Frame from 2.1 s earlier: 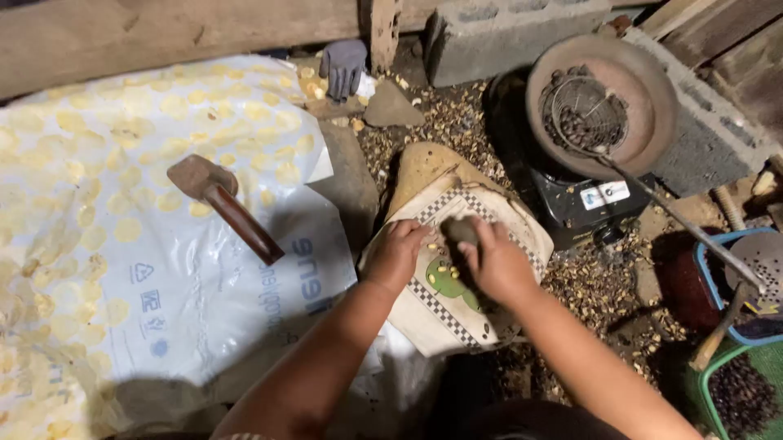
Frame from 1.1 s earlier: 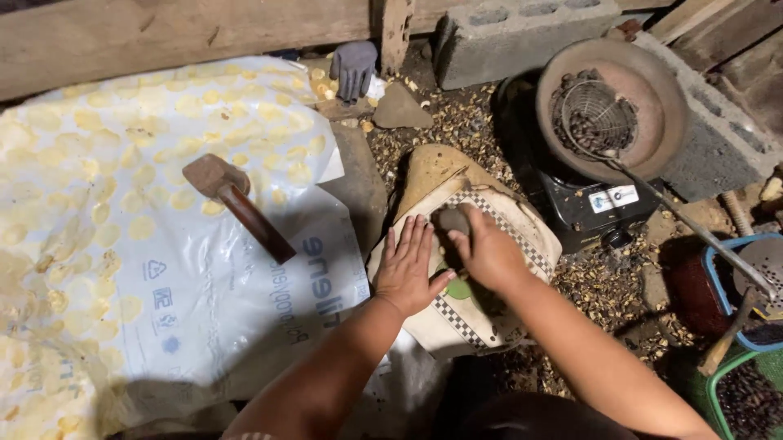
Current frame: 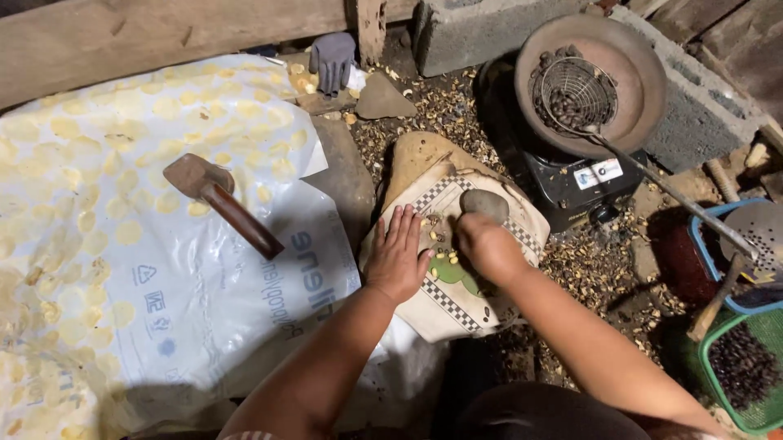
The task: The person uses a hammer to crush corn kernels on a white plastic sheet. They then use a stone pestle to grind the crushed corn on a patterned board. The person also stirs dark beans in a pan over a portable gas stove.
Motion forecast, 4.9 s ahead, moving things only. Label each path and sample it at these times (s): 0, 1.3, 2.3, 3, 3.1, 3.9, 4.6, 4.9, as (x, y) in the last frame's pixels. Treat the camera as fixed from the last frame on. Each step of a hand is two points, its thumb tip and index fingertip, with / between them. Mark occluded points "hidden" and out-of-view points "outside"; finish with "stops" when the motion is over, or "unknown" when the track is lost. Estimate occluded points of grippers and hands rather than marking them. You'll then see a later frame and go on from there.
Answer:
short hammer with brown handle: (224, 203) (224, 203) (224, 203) (224, 203) (224, 203) (224, 203) (267, 179) (245, 184)
handful of yellow kernels: (444, 254) (424, 241) (410, 254) (418, 230) (423, 228) (396, 251) hidden hidden
left hand: (431, 253)/(418, 215) (422, 242)/(423, 239) (413, 241)/(418, 241) (423, 229)/(426, 225) (423, 226)/(428, 228) (411, 223)/(423, 228) (221, 221)/(218, 213) (207, 239)/(199, 231)
right hand: (460, 236)/(464, 230) (453, 258)/(455, 249) (450, 249)/(446, 248) (433, 247)/(440, 237) (440, 241)/(444, 234) (441, 226)/(442, 199) (271, 186)/(295, 173) (258, 197)/(279, 177)

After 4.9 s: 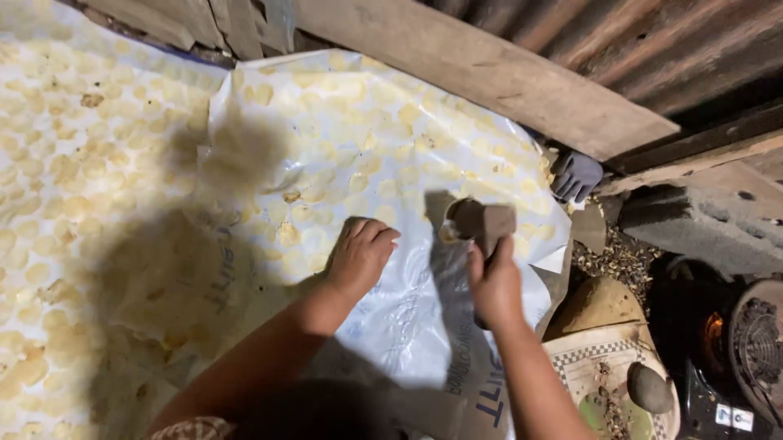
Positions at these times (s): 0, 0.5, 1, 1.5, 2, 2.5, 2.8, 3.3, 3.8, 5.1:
short hammer with brown handle: (486, 242) (532, 246) (477, 242) (453, 249) (445, 240) (450, 245) (513, 230) (457, 252) (453, 239) (426, 249)
left hand: (396, 243)/(398, 234) (420, 235)/(421, 230) (386, 230)/(387, 223) (391, 231)/(388, 227) (387, 219)/(390, 207) (380, 230)/(384, 226) (423, 249)/(425, 240) (368, 215)/(363, 190) (360, 216)/(358, 210) (368, 237)/(364, 233)
right hand: (469, 249)/(492, 244) (505, 243)/(497, 260) (462, 253)/(489, 252) (441, 261)/(466, 260) (436, 250)/(458, 246) (438, 255)/(464, 250) (490, 238)/(522, 244) (445, 267)/(465, 262) (442, 252)/(468, 250) (419, 260)/(442, 255)

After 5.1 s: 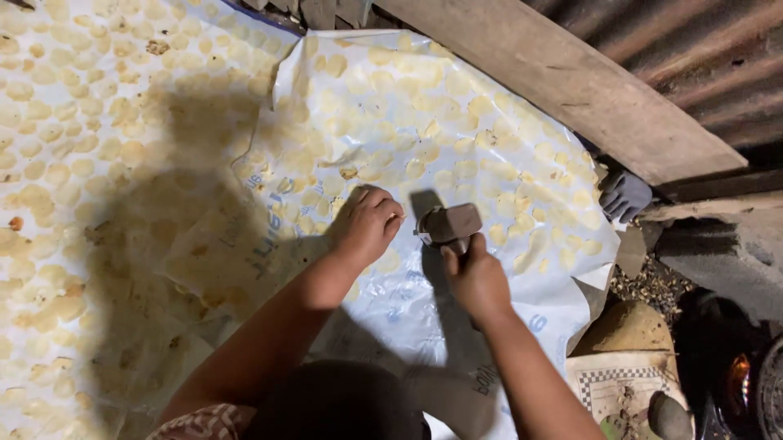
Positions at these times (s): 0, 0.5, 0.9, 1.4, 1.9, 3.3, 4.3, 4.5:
short hammer with brown handle: (458, 242) (443, 231) (452, 214) (485, 290) (450, 268) (465, 225) (506, 357) (520, 353)
white plastic sheet with blue print: (428, 208) (428, 208) (428, 208) (428, 208) (428, 208) (428, 208) (428, 208) (429, 230)
handful of yellow kernels: (400, 207) (400, 207) (383, 208) (391, 208) (398, 207) hidden hidden hidden
left hand: (398, 222)/(395, 217) (385, 202)/(391, 194) (394, 215)/(393, 196) (398, 226)/(410, 223) (390, 244)/(400, 223) (353, 197)/(363, 189) (424, 226)/(435, 224) (470, 257)/(477, 251)
right hand: (446, 252)/(468, 251) (435, 241)/(461, 232) (441, 225)/(467, 224) (473, 303)/(488, 298) (440, 279)/(469, 271) (451, 239)/(478, 236) (491, 364)/(514, 365) (509, 360)/(522, 360)

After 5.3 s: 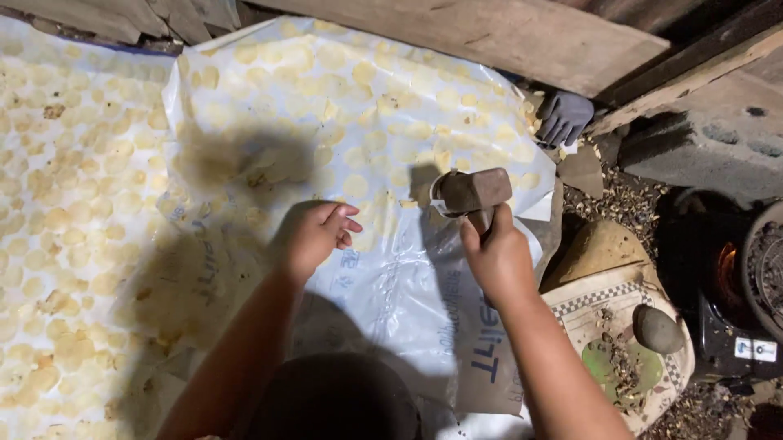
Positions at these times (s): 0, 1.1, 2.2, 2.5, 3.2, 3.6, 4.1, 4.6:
short hammer with brown handle: (478, 213) (455, 243) (494, 295) (498, 248) (499, 243) (499, 243) (499, 243) (500, 207)
white plastic sheet with blue print: (355, 196) (355, 196) (351, 193) (347, 193) (344, 207) (341, 208) (346, 211) (344, 192)
left hand: (338, 206)/(353, 209) (390, 207)/(395, 183) (399, 241)/(398, 187) (403, 242)/(399, 208) (391, 209)/(397, 177) (384, 208)/(396, 180) (385, 210)/(397, 182) (403, 262)/(411, 221)
right hand: (465, 225)/(488, 223) (443, 254)/(470, 250) (480, 302)/(507, 302) (487, 261)/(509, 261) (399, 370)/(388, 331) (386, 344)/(396, 340) (396, 354)/(401, 349) (486, 216)/(517, 205)

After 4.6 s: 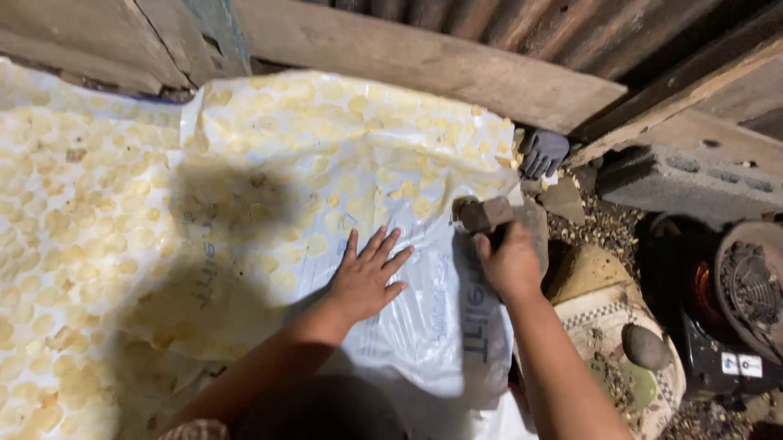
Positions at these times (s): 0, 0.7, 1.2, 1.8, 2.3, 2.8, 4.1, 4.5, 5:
short hammer with brown handle: (492, 232) (465, 272) stops
long-handled wire skimmer: (759, 325) (759, 325) (768, 386) outside outside (754, 413) outside stops
white plastic sheet with blue print: (349, 226) (365, 189) stops
scoop of dark roasted beans: hidden hidden (772, 337) outside outside (692, 344) (624, 360) stops
left hand: (404, 285)/(410, 247) (380, 305)/(389, 253) unknown
right hand: (479, 240)/(507, 229) (514, 318)/(518, 314) outside outside outside outside outside outside outside

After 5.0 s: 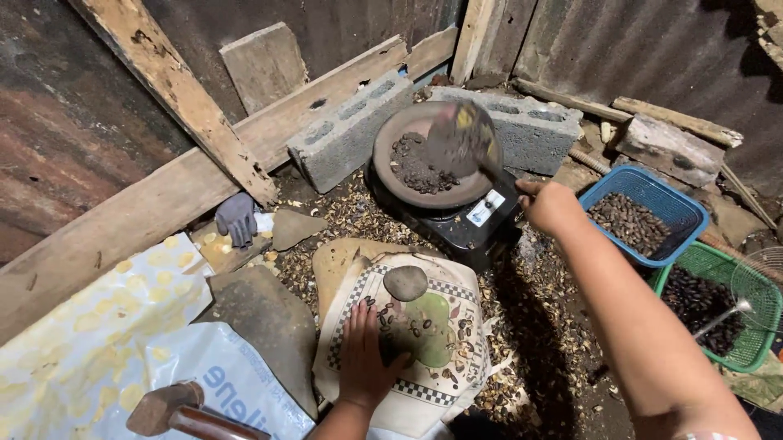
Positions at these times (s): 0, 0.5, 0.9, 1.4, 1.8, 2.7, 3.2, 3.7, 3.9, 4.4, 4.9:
round grey stone pestle: (405, 282) (405, 282) (405, 282) (405, 282) (405, 282) (426, 307) (421, 319) (403, 317) (390, 316) (395, 327) (395, 311)
perforated metal ladle with wooden handle: (475, 153) (455, 144) (448, 174) (439, 155) (474, 143) (421, 188) stops
scoop of dark roasted beans: (391, 318) (391, 318) (391, 318) (391, 318) (391, 318) (395, 334) (381, 328) (371, 342) (369, 344) (376, 342) (372, 351)
left hand: (406, 354)/(374, 309) (406, 355)/(372, 308) (405, 354)/(371, 308) (404, 356)/(371, 310) (402, 358)/(368, 311) (397, 344)/(395, 337) (385, 330)/(376, 316) (373, 336)/(365, 326) (371, 337)/(364, 328) (375, 331)/(370, 326) (364, 337)/(361, 322)
right hand: (521, 200)/(517, 190) (507, 212)/(502, 191) (496, 216)/(487, 211) (501, 229)/(492, 205) (512, 207)/(507, 188) (414, 318)/(412, 287) (410, 331)/(412, 306) (403, 333)/(399, 306) (390, 328)/(382, 301) (393, 341)/(388, 313) (391, 325)/(390, 301)

